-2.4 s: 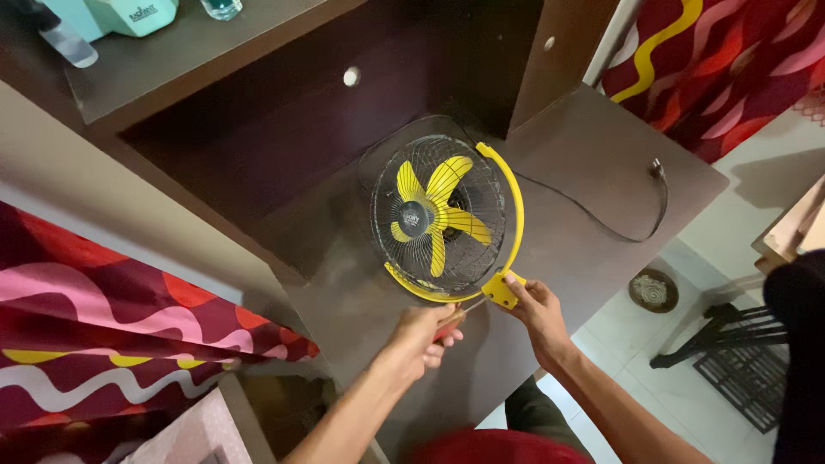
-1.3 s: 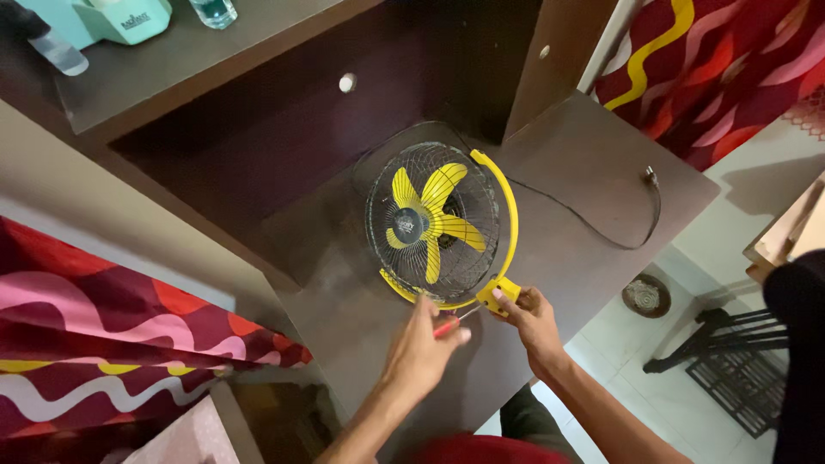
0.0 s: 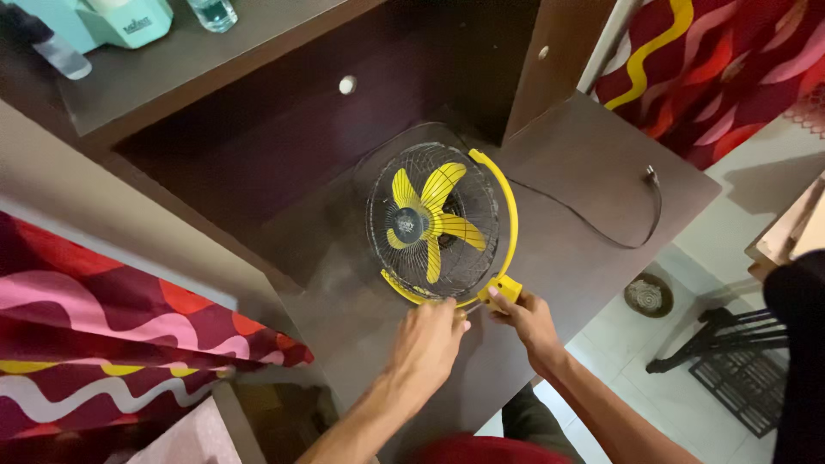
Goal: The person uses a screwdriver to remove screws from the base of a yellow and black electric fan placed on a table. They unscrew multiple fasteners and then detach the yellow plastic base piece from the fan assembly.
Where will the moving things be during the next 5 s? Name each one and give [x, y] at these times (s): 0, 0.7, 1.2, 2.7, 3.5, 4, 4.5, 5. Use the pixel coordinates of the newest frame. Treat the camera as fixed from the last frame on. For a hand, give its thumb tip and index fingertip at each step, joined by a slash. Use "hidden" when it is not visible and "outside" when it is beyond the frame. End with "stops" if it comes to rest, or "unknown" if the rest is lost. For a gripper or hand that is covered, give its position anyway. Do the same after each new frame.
red-handled screwdriver: [465, 313] [449, 323] [461, 314] [454, 318] [449, 328] [468, 309] [449, 323] [459, 313]
left hand: [465, 320]/[456, 325] [463, 324]/[436, 323] [452, 318]/[445, 326] [453, 322]/[446, 315] [448, 317]/[450, 321] [450, 334]/[454, 314] [450, 311]/[452, 324] [456, 328]/[449, 317]

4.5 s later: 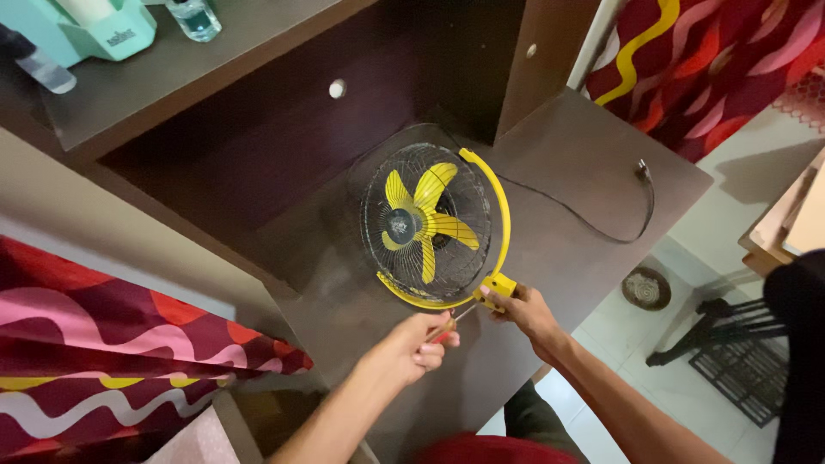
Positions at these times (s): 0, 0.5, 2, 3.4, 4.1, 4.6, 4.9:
left hand: [449, 312]/[452, 325] [455, 330]/[448, 319] [453, 308]/[456, 319] [450, 331]/[434, 320] [439, 314]/[450, 330] [459, 318]/[451, 324] [454, 310]/[450, 321]

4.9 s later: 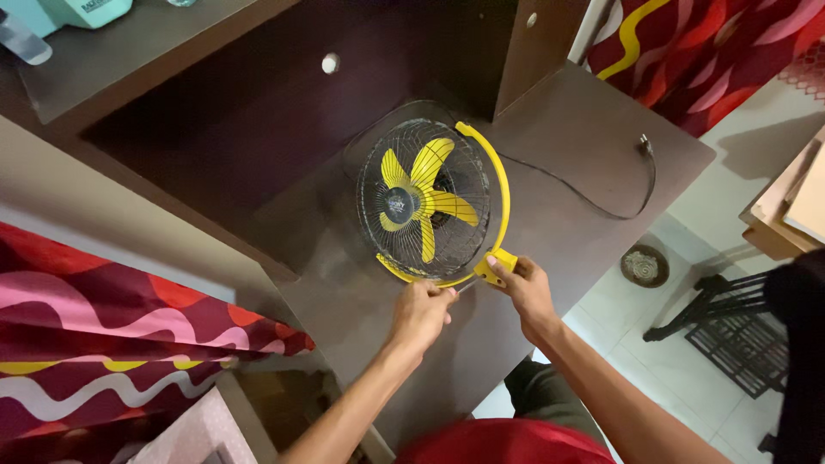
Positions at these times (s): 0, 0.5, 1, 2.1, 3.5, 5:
yellow and black electric fan: [431, 202] [431, 200] [433, 202] [428, 205] [427, 202] [415, 186]
red-handled screwdriver: [455, 293] [455, 293] [456, 293] [449, 300] [447, 311] [409, 276]
left hand: [454, 292]/[450, 303] [445, 321]/[462, 299] [457, 298]/[452, 304] [445, 291]/[452, 299] [445, 297]/[446, 326] [420, 279]/[409, 286]
right hand: [492, 259]/[495, 261] [491, 256]/[496, 259] [493, 259]/[499, 259] [492, 257]/[495, 261] [488, 254]/[495, 259] [464, 254]/[480, 217]

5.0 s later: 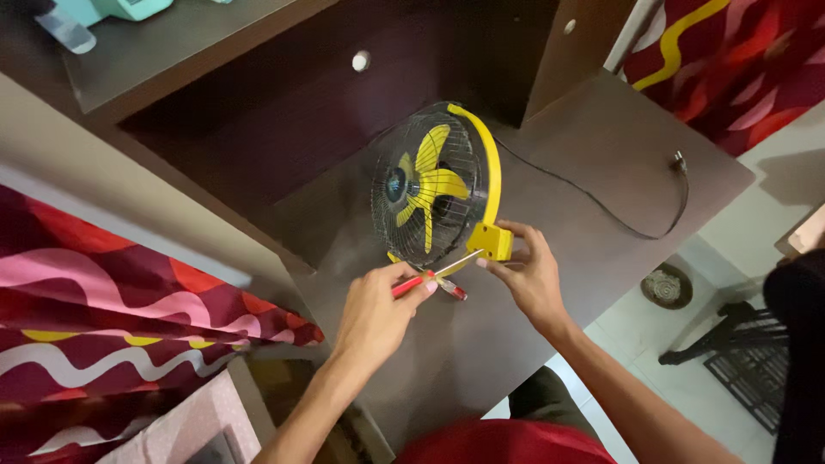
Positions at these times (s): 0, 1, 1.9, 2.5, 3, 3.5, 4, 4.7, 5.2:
red-handled screwdriver: [424, 278] [453, 269] [457, 273] [468, 270] [463, 275] [476, 277] stops
left hand: [435, 283]/[423, 288] [440, 280]/[449, 260] [465, 285]/[443, 269] [475, 276]/[462, 270] [471, 279]/[449, 281] [474, 277]/[457, 285] [468, 287]/[469, 268] [481, 286]/[461, 293] [474, 290]/[461, 276]
right hand: [480, 261]/[499, 225] [509, 227]/[487, 240] [509, 231]/[495, 239] [512, 233]/[490, 249] [511, 233]/[492, 245] [515, 239]/[494, 249] [519, 243]/[496, 257] [520, 238]/[501, 253] [518, 233]/[505, 249]

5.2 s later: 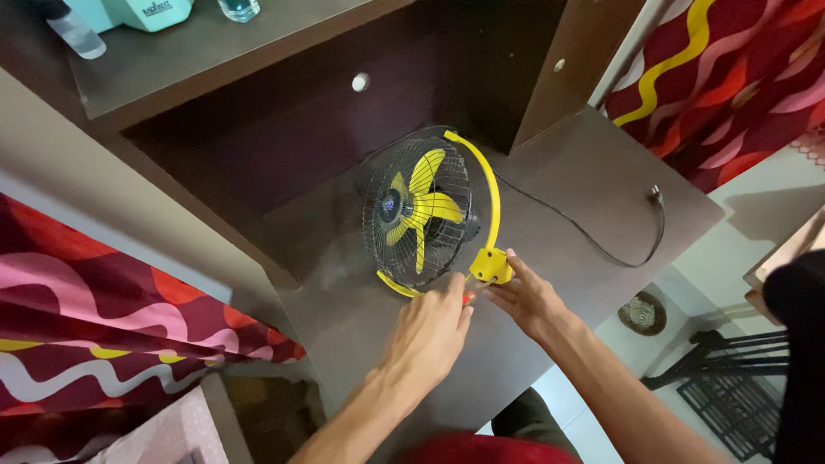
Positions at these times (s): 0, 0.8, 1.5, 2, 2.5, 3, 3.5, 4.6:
red-handled screwdriver: [468, 298] [472, 296] [471, 299] [466, 292] [467, 293] [467, 291] [469, 279] [481, 275]
left hand: [468, 309]/[456, 294] [463, 308]/[464, 285] [478, 311]/[456, 273] [472, 295]/[454, 296] [466, 311]/[457, 286] [477, 293]/[457, 293] [477, 280]/[459, 273] [493, 271]/[470, 277]

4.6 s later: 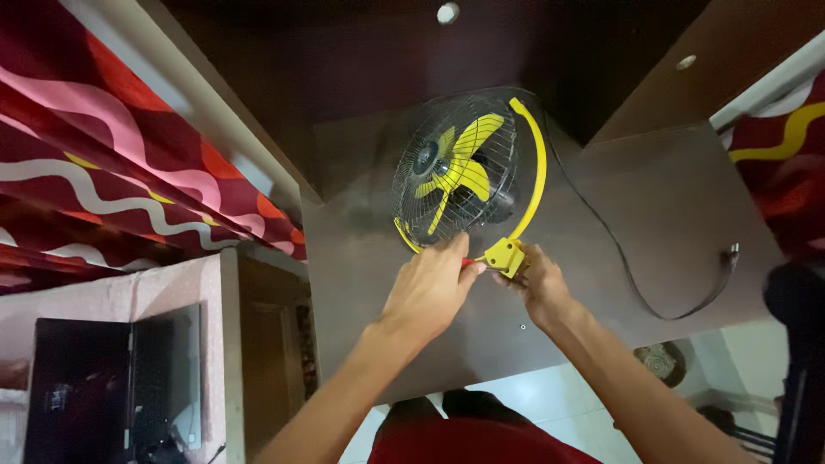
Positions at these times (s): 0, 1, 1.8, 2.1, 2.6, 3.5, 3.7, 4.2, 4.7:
yellow and black electric fan: [464, 174] [472, 183] [473, 187] stops
red-handled screwdriver: [470, 262] hidden [447, 292] [452, 291] [442, 296] [444, 297] [450, 298] [445, 299] [440, 299]
left hand: [484, 264]/[460, 258] [459, 298]/[450, 284] [440, 297]/[441, 282] [448, 294]/[439, 286] [432, 301]/[436, 280] [444, 303]/[438, 292] [451, 297]/[438, 286] [437, 309]/[435, 296] [419, 321]/[431, 286]
right hand: [531, 246]/[508, 248] [511, 272]/[488, 268] [502, 276]/[486, 278] [501, 278]/[486, 278] [502, 279]/[488, 279] [503, 280]/[493, 286] [503, 281]/[491, 284] stops

